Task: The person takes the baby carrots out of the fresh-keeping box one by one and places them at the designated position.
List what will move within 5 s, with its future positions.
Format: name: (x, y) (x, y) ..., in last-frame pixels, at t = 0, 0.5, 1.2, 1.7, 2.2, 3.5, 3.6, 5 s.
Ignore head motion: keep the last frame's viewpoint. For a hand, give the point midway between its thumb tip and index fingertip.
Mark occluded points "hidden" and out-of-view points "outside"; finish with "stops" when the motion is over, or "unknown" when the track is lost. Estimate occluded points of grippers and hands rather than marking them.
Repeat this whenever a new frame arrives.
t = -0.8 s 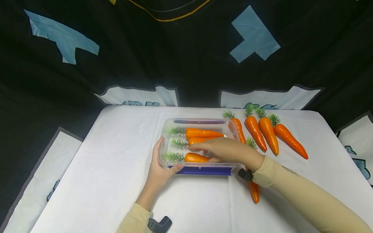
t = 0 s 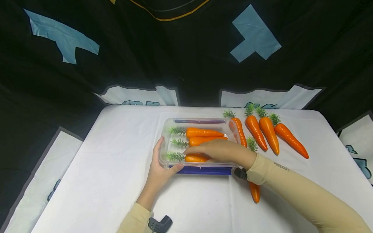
orange toy carrot with green top: (198, 159) (199, 158) (201, 159) (202, 158) (201, 152) (272, 165) (277, 169) (281, 179)
right hand: (187, 152) (187, 156) (186, 159) (186, 158) (187, 154) (258, 160) (263, 165) (266, 168)

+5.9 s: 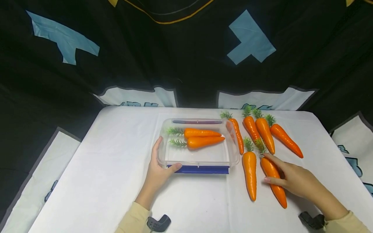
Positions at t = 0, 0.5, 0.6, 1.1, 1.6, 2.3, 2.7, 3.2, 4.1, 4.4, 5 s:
orange toy carrot with green top: (202, 142) (202, 142) (202, 142) (202, 142) (201, 145) (202, 146) (204, 150) (206, 151) (203, 147) (204, 140) (246, 132)
right hand: (257, 167) (247, 139) (239, 135) (202, 140) (192, 147) (191, 151) (193, 153) (195, 154) (190, 149) (190, 140) (231, 132)

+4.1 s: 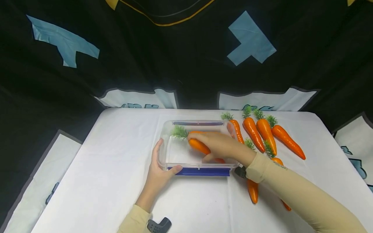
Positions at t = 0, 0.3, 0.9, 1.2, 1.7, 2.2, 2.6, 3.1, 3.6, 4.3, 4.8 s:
orange toy carrot with green top: (203, 149) (205, 141) (246, 134) (273, 143) (301, 166) (300, 172) (298, 172) (296, 172) (296, 173) (291, 168) (291, 168)
right hand: (190, 151) (190, 142) (231, 133) (259, 141) (286, 159) (285, 165) (283, 163) (282, 161) (281, 159) (280, 148) (245, 132)

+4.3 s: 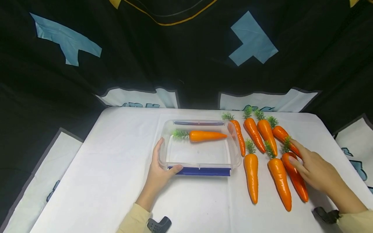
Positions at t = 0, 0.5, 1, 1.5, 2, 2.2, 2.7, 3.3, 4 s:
orange toy carrot with green top: (205, 136) (205, 136) (205, 136) (200, 137) (200, 138) (201, 141) (202, 144) (201, 146) (207, 151)
right hand: (281, 148) (246, 132) (203, 130) (189, 139) (188, 144) (188, 146) (190, 149) (191, 146) (194, 154)

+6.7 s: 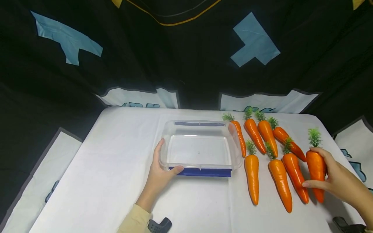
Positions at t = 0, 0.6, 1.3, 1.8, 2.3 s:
orange toy carrot with green top: (317, 172) (316, 179) (312, 180) (310, 182) (310, 183)
right hand: (300, 166) (300, 170) (294, 167) (291, 167) (295, 160)

